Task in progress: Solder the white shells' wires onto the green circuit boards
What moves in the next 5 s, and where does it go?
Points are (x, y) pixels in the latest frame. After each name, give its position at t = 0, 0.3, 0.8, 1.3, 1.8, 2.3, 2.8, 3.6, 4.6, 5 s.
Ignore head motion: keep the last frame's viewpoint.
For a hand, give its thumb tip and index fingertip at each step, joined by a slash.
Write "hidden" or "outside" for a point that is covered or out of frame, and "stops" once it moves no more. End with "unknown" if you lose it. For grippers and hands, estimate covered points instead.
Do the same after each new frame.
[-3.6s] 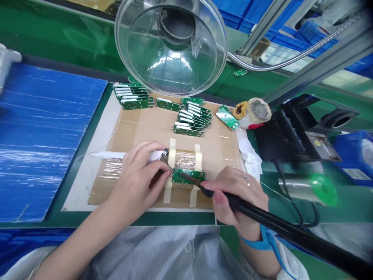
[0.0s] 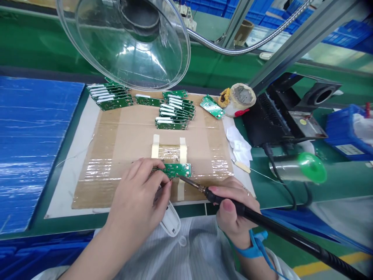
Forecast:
black soldering iron: (239, 208) (226, 197) (266, 164) (253, 179) (237, 207) (234, 208) (233, 214) (220, 122) (190, 176) (184, 187)
white plastic shell with wires: (162, 208) (159, 208) (159, 207) (154, 214) (158, 209) (159, 209) (159, 209) (46, 207) outside outside
white plastic shell with wires: hidden hidden hidden hidden hidden hidden hidden hidden (113, 175) (142, 200)
green circuit board: (177, 170) (174, 171) (175, 171) (175, 171) (175, 171) (175, 171) (175, 171) (134, 158) hidden hidden
green circuit board: (212, 107) (212, 107) (212, 107) (212, 107) (212, 107) (212, 107) (212, 107) (209, 104) (173, 170) (169, 169)
left hand: (164, 179)/(167, 185) (156, 188)/(165, 188) (162, 205)/(155, 219) (159, 181)/(166, 185) (164, 175)/(164, 184) (166, 174)/(164, 183) (165, 174)/(163, 183) (105, 140)/(121, 145) (102, 198)/(111, 188) (132, 154)/(139, 153)
right hand: (221, 197)/(208, 190) (205, 186)/(207, 174) (239, 152)/(253, 134) (245, 172)/(229, 161) (216, 194)/(205, 192) (216, 195)/(202, 193) (218, 200)/(203, 196) (206, 111)/(212, 96) (174, 181)/(160, 163) (183, 180)/(162, 175)

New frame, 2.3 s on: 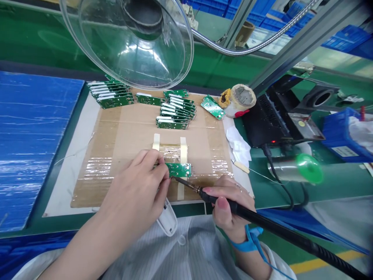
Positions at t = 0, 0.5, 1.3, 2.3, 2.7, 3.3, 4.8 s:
black soldering iron: (234, 208) (233, 213) (222, 123) (190, 176) (184, 186) (229, 171) (220, 173)
white plastic shell with wires: (161, 208) (161, 208) (50, 204) outside stops
white plastic shell with wires: hidden hidden hidden (113, 174) (143, 199) (128, 211) (112, 206)
green circuit board: (177, 170) (177, 170) (136, 156) hidden hidden hidden hidden
green circuit board: (213, 107) (213, 107) (211, 101) (172, 170) (169, 169) (174, 171) (174, 171)
left hand: (167, 173)/(164, 182) (166, 173)/(164, 182) (106, 138)/(122, 143) (101, 197)/(111, 186) (133, 153)/(140, 152) (155, 161)/(154, 173) (158, 161)/(150, 172)
right hand: (217, 195)/(203, 192) (219, 200)/(204, 196) (207, 111)/(213, 96) (175, 180)/(161, 162) (184, 179)/(163, 174) (209, 162)/(199, 165) (197, 165)/(190, 167)

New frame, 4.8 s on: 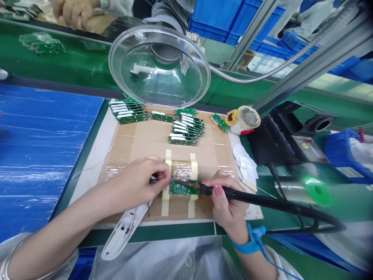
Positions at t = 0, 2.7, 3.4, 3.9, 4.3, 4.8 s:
black soldering iron: (233, 194) (241, 195) (203, 196) (229, 183) (235, 194) (235, 194)
white plastic shell with wires: (128, 224) (112, 244) (109, 205) (125, 169) (124, 166) (124, 165)
left hand: (171, 178)/(163, 188) (103, 191)/(138, 188) (148, 209)/(160, 209) (154, 185)/(165, 187) (166, 174)/(167, 181) (134, 185)/(158, 182)
right hand: (210, 184)/(203, 186) (224, 183)/(217, 180) (182, 191)/(178, 174) (213, 175)/(215, 166) (221, 186)/(209, 185) (222, 188)/(210, 185)

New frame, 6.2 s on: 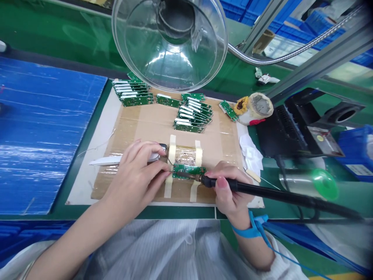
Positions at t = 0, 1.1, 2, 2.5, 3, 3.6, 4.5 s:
black soldering iron: (234, 186) (236, 186) (237, 184) (235, 182) (218, 191) (200, 201) (228, 205)
white plastic shell with wires: (125, 159) (128, 156) (128, 156) (129, 154) (129, 154) (172, 197) (180, 211)
left hand: (164, 167)/(167, 172) (166, 165)/(170, 171) (165, 164)/(167, 170) (166, 162)/(167, 170) (157, 163)/(161, 166) (157, 210)/(172, 197) (179, 184)/(186, 189)

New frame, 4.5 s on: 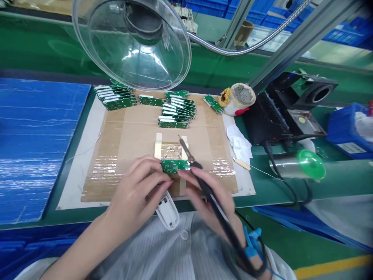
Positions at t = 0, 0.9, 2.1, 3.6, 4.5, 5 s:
black soldering iron: (209, 193) (233, 204) (216, 177) (196, 176) (219, 164) (219, 172)
white plastic shell with wires: (163, 204) (165, 202) (163, 206) (11, 18) stops
white plastic shell with wires: hidden hidden hidden (60, 164) (104, 184) (91, 186)
green circuit board: (213, 103) (213, 103) (213, 103) (177, 166) stops
left hand: (164, 179)/(171, 182) (165, 175)/(167, 181) (163, 176)/(164, 177) (89, 169)/(84, 160) (155, 148)/(155, 155) (157, 159)/(153, 171)
right hand: (183, 196)/(189, 166) (215, 193)/(205, 187) (198, 167)/(198, 154) (180, 174)/(174, 153) (201, 153)/(200, 141) (201, 164)/(191, 167)

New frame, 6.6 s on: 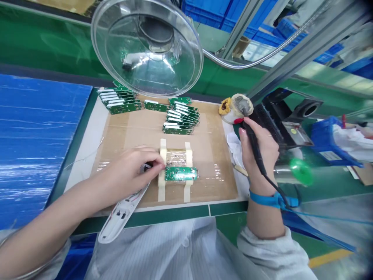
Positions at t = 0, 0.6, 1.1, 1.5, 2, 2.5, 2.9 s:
black soldering iron: (252, 140) (199, 188) (225, 180) (227, 175) (221, 180) (231, 178) (231, 179)
white plastic shell with wires: (124, 208) (131, 227) (117, 164) stops
left hand: (164, 162)/(163, 172) (159, 188)/(165, 197) (152, 168)/(159, 172) (156, 168)/(161, 173) stops
right hand: (244, 130)/(245, 120) (180, 179)/(172, 164) (206, 166)/(207, 154) (209, 168)/(201, 172) (200, 173)/(194, 176) (222, 169)/(210, 175) (220, 169)/(208, 175)

